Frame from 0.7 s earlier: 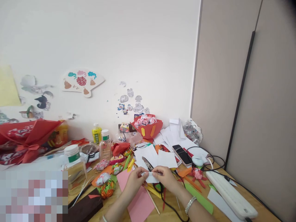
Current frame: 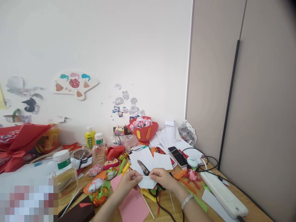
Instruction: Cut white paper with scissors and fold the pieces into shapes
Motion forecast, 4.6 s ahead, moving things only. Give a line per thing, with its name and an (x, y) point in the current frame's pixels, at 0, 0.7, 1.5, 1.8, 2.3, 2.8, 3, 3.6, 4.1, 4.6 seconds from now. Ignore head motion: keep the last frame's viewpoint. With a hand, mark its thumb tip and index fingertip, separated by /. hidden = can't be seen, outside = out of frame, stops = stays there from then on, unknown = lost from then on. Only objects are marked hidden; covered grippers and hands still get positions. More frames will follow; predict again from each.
narrow folded white paper strip: (147, 182) (150, 188) (142, 173) (144, 174) (145, 175) (145, 178) (145, 178) (145, 181) stops
left hand: (144, 176)/(141, 180) (146, 192)/(145, 192) (142, 175)/(140, 177) (140, 171)/(137, 176) (141, 173)/(140, 172) (142, 173)/(140, 179) (144, 176)/(142, 180) (145, 176)/(143, 181) stops
right hand: (149, 176)/(149, 180) (150, 172)/(148, 173) (144, 176)/(144, 175) (148, 174)/(149, 177) (150, 172)/(147, 171) (148, 175)/(146, 176) (149, 175)/(145, 173) (146, 179)/(146, 182) (146, 179)/(146, 182) (148, 176)/(146, 179)

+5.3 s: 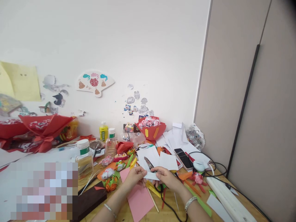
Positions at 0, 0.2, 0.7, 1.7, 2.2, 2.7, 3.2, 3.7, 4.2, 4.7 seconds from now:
narrow folded white paper strip: (151, 176) (150, 176) (147, 175) (143, 174) (145, 176) (145, 170) (147, 171) (147, 171) (184, 176) (182, 180)
left hand: (149, 171)/(145, 176) (148, 170)/(146, 175) (147, 172)/(146, 171) (144, 163)/(144, 170) (146, 165)/(148, 174) (147, 165)/(146, 175) (145, 163)/(146, 172) (142, 162)/(149, 165) (132, 157)/(140, 166) (138, 160)/(143, 169)
right hand: (154, 173)/(151, 172) (154, 174)/(150, 173) (151, 177)/(147, 173) (147, 180)/(149, 187) (147, 180)/(149, 188) (147, 180)/(151, 188) (147, 177)/(152, 187) (150, 176)/(158, 183) (190, 180)/(191, 188) (160, 183)/(162, 181)

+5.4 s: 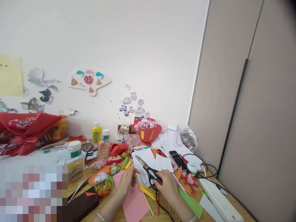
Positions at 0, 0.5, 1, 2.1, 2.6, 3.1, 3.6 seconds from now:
black-handled scissors: (149, 170) (179, 164) (180, 163) (180, 160) (176, 161) (175, 160) hidden
white paper piece: (163, 163) (163, 163) (163, 163) (161, 164) (158, 164) (156, 167) (152, 171)
left hand: (136, 164)/(138, 173) (135, 163)/(139, 174) (135, 163)/(139, 174) (136, 164)/(141, 175) (138, 165)/(142, 175) (139, 165)/(142, 177) (145, 171)/(145, 183)
right hand: (157, 180)/(156, 176) (174, 165)/(174, 167) (175, 164)/(174, 166) (178, 160)/(174, 163) (173, 162)/(170, 164) (174, 161)/(170, 163) unknown

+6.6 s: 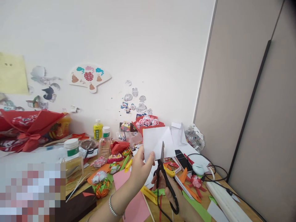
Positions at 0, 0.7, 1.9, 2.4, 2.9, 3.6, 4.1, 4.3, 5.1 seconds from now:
white paper piece: (156, 142) (156, 142) (154, 142) (154, 142) (153, 144) (152, 145) (155, 149) (155, 149) (157, 151)
white paper offcut: hidden hidden hidden hidden hidden (166, 144) (168, 146) (167, 177) (167, 177)
left hand: (154, 152)/(153, 151) (153, 151)/(153, 151) (152, 149)/(151, 148) (152, 147)/(151, 150) (155, 149)/(154, 153) (152, 147)/(153, 156) (155, 150)/(154, 160) (156, 150)/(154, 160) (157, 153)/(156, 162)
right hand: (160, 186)/(153, 179) (162, 185)/(156, 185) (159, 183)/(158, 191) unknown

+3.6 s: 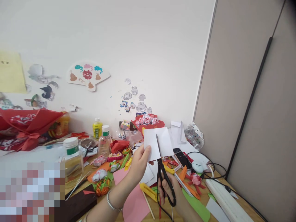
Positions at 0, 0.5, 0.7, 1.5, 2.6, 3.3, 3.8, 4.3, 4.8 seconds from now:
black-handled scissors: (161, 166) (164, 166) (164, 166) (165, 166) (166, 165) (158, 165) (154, 169) stops
white paper piece: (152, 144) (155, 147) (155, 147) (157, 149) (157, 151) (139, 157) (129, 160) (136, 165) (148, 174)
white paper offcut: (165, 142) (168, 145) (165, 173) stops
left hand: (152, 146)/(152, 154) (155, 148)/(153, 158) (155, 148)/(154, 158) (156, 151)/(155, 160) (157, 152)/(156, 161) (142, 159)/(142, 159) (136, 161)/(132, 167) (137, 164)/(140, 167) (149, 175)/(147, 182)
right hand: (161, 179)/(159, 186) (162, 176)/(160, 184) (162, 176)/(160, 184) (163, 174)/(160, 183) (162, 171)/(161, 181) (161, 178)/(162, 179) (154, 185)/(149, 177) unknown

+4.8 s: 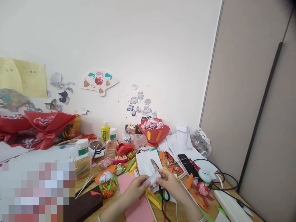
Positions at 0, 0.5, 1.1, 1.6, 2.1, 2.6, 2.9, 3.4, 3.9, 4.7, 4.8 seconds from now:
left hand: (154, 179)/(152, 186) (151, 176)/(146, 174) (150, 175)/(146, 174) (149, 174)/(147, 174) (149, 173)/(146, 174) (149, 174)/(146, 174) (150, 174)/(147, 175) (154, 178)/(150, 179) (154, 178)/(150, 180) (153, 179)/(149, 177) (155, 183)/(150, 179)
right hand: (155, 176)/(155, 172) (157, 174)/(160, 179) (159, 173)/(162, 182) (159, 173)/(162, 183) (159, 173)/(161, 181) (159, 173)/(161, 181) (156, 176)/(157, 183) (153, 180)/(153, 192) (158, 176)/(153, 194) (161, 174)/(162, 189) unknown

